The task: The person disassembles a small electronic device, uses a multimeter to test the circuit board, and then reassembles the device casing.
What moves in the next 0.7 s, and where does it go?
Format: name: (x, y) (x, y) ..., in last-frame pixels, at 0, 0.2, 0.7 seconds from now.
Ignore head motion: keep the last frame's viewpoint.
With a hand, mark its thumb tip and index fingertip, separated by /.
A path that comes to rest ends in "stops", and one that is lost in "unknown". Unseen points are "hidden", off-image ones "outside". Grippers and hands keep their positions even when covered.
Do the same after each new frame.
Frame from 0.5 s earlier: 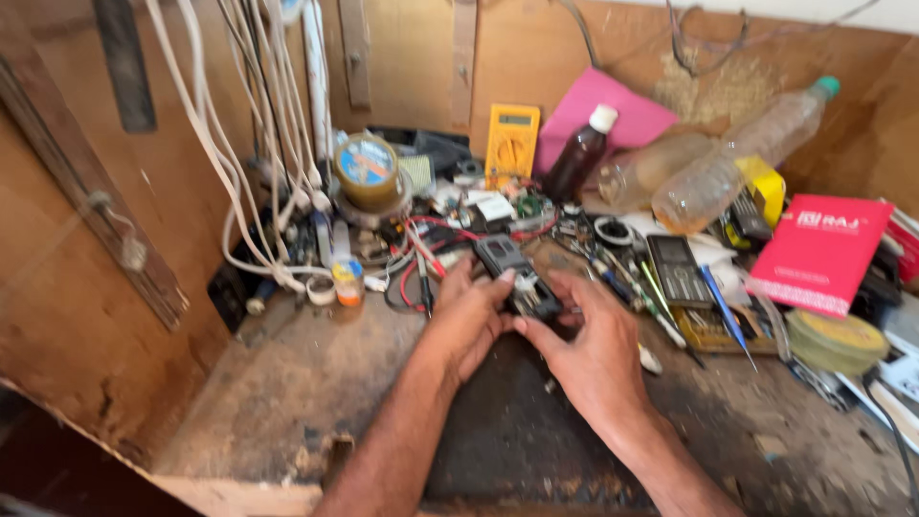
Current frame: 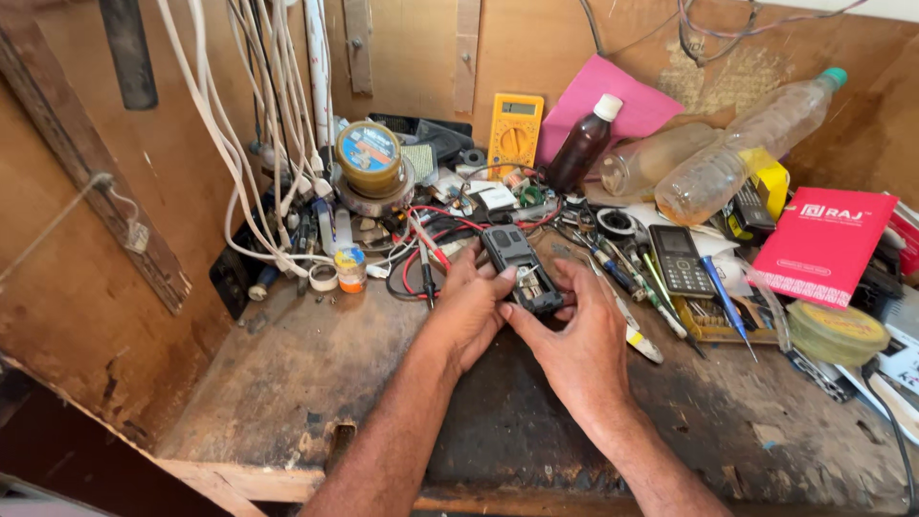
black phone with open back: (521, 270) (534, 278) (543, 285)
right hand: (508, 308)/(557, 260) (522, 309)/(566, 270) (541, 320)/(587, 278)

